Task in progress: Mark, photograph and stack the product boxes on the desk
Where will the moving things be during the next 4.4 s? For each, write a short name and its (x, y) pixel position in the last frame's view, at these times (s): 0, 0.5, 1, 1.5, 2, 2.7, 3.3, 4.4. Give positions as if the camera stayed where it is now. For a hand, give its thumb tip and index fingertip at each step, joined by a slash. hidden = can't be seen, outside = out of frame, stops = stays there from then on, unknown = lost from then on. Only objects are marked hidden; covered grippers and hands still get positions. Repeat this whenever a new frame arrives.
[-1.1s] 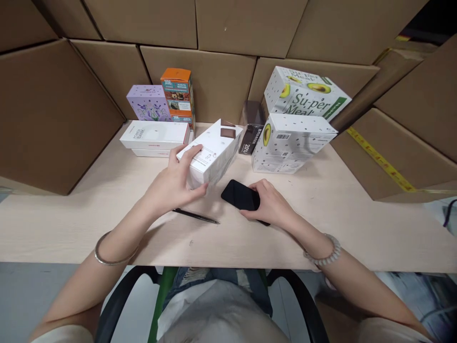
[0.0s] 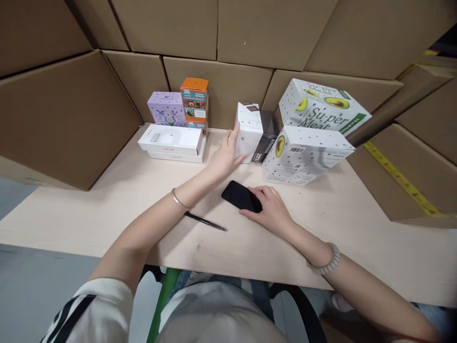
black smartphone: (242, 197) (224, 199) stops
white power bank box: (171, 139) (171, 140) (187, 141) (201, 157) (212, 172) (218, 177) (234, 197) (214, 176)
left hand: (243, 155)/(238, 125) (171, 149)/(162, 137) (148, 139)/(154, 139) (149, 153)/(156, 133) (202, 177)/(182, 136) (204, 173)/(186, 140) (212, 185)/(214, 161) (210, 192)/(211, 178)
right hand: (240, 209)/(245, 188) (198, 161)/(208, 153) (212, 143)/(214, 135) (228, 189)/(226, 179) (228, 206)/(229, 209) (227, 213)/(229, 202) (249, 195)/(234, 210) (236, 197)/(244, 184)

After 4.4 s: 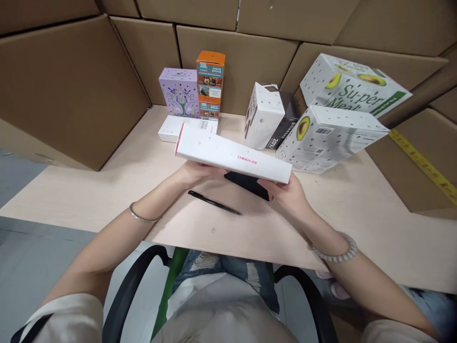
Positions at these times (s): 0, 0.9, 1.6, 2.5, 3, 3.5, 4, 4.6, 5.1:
black smartphone: (248, 184) (248, 184) (248, 184) (248, 184) (248, 184) (249, 178) (264, 166) (266, 178) (263, 176)
black pen: (214, 202) (214, 202) (302, 222) (265, 229) (216, 206) (217, 199) stops
white power bank box: (233, 156) (225, 144) (233, 161) (232, 152) (210, 136) (208, 136) (211, 137) (216, 139) (217, 140)
left hand: (227, 174)/(227, 161) (216, 147)/(225, 136) (226, 156)/(225, 151) (225, 156)/(218, 150) (206, 138)/(197, 137) (205, 138)/(197, 136) (209, 142)/(199, 138) (214, 147)/(202, 138) (215, 149)/(203, 139)
right hand: (255, 179)/(262, 167) (230, 214)/(234, 204) (258, 192)/(255, 197) (247, 198)/(244, 208) (242, 206)/(236, 201) (248, 192)/(255, 175) (253, 188)/(278, 159) (252, 204)/(283, 170) (252, 199)/(275, 166)

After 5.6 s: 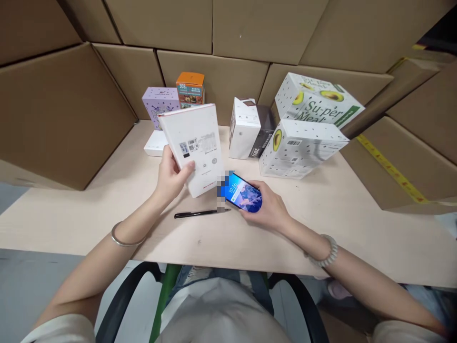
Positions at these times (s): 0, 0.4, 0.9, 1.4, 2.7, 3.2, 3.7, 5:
white power bank box: (194, 149) (235, 122) (248, 113) (259, 104) stops
white power bank box: (156, 144) (156, 144) (156, 144) (156, 144) (184, 163) (196, 165) (245, 183) (241, 184)
left hand: (196, 161)/(185, 148) (226, 109)/(223, 96) unknown
right hand: (243, 208)/(247, 183) (243, 206)/(246, 183) (242, 210)/(241, 189) (242, 210)/(240, 188) (239, 201)/(241, 182) (241, 193)/(241, 185) (252, 183)/(246, 184) (260, 191)/(250, 185)

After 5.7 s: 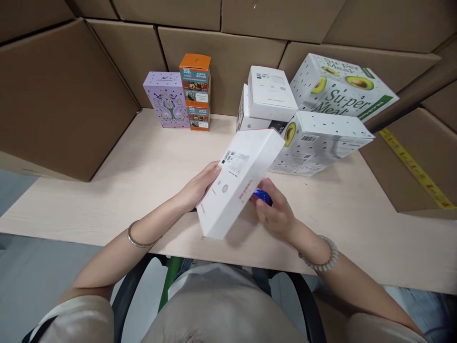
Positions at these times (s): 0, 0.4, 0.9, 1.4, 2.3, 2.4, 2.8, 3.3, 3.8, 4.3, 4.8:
black smartphone: (261, 196) (261, 196) (261, 196) (261, 196) (261, 196) (261, 196) (261, 196) (249, 186) (268, 181) (269, 195) (272, 198)
black pen: (208, 208) (209, 208) (288, 226) (290, 219) (236, 230) (222, 232) (212, 213) stops
white power bank box: (238, 182) (225, 176) (225, 185) (228, 193) (221, 179) (222, 179) (221, 176) (218, 172) (217, 160) (220, 163) (219, 164)
left hand: (222, 169)/(231, 164) (216, 164)/(224, 155) (218, 170)/(227, 164) (223, 176)/(233, 169) (215, 165)/(220, 156) (215, 165)/(220, 155) (215, 163)/(220, 154) (210, 158)/(215, 149) (205, 151)/(206, 140) (207, 152)/(209, 141) (208, 153)/(210, 141)
right hand: (255, 198)/(242, 203) (232, 207)/(227, 204) (252, 204)/(252, 215) (247, 202)/(249, 209) (245, 206)/(237, 207) (243, 207)/(235, 207) (240, 208)/(237, 194) (249, 200)/(252, 178) (258, 198)/(280, 167) (256, 214)/(282, 178) (258, 216)/(286, 180)

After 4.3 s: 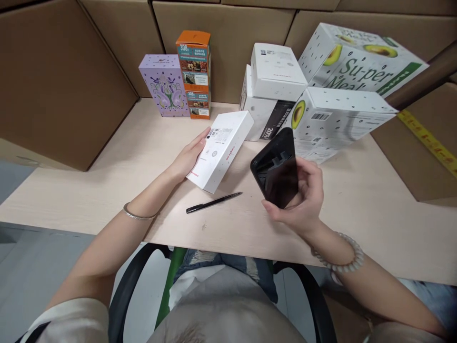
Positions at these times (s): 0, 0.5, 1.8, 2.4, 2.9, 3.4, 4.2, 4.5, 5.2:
black smartphone: (276, 170) (279, 170) (268, 161) (245, 173) (244, 174) (242, 174) (241, 174) (245, 176) (253, 187)
white power bank box: (221, 151) (220, 151) (208, 145) (257, 60) (282, 54) (286, 48) stops
orange and teal Binking box: (194, 59) (194, 59) (194, 59) (194, 59) (194, 59) (194, 59) (193, 67) (222, 140) (245, 174)
left hand: (207, 137)/(209, 127) (208, 138)/(210, 127) (196, 134)/(196, 124) (238, 51)/(238, 26) (292, 54)/(286, 39) (285, 72)/(294, 53) (207, 89)/(193, 52) (216, 144)/(204, 113) (228, 177)/(230, 140)
right hand: (260, 200)/(289, 158) (262, 201)/(294, 158) (260, 180)/(273, 156) (247, 190)/(250, 171) (246, 192)/(248, 171) (245, 192)/(246, 169) (243, 189)/(245, 169) (250, 178)/(250, 160) (257, 189)/(256, 158)

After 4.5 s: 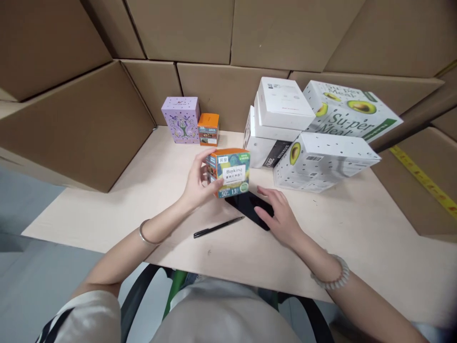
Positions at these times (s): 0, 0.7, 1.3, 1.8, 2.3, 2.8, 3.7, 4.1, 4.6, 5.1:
black smartphone: (250, 207) (256, 218) (263, 230) stops
black pen: (218, 226) (218, 226) (218, 226) (218, 226) (218, 226) (218, 226) (217, 231) (311, 271) (302, 262) (253, 261)
orange and teal Binking box: (230, 172) (249, 203) (254, 203) (256, 206) (250, 208) (250, 202) (233, 183) (247, 202) (256, 211) (239, 188)
left hand: (225, 178)/(215, 151) (235, 208)/(237, 174) (238, 217)/(237, 176) (238, 222)/(246, 199) (240, 252)/(253, 209) (242, 237)/(247, 193) (228, 189)/(221, 164) (242, 213)/(241, 181) (253, 230)/(257, 196) (238, 201)/(233, 172)
right hand: (254, 206)/(255, 188) (260, 219)/(259, 187) (258, 219)/(255, 194) (255, 218)/(262, 188) (258, 219)/(252, 193) (261, 213)/(252, 200) (244, 224)/(236, 222) (262, 232)/(263, 240) (261, 221)/(265, 226) (248, 228)/(243, 235)

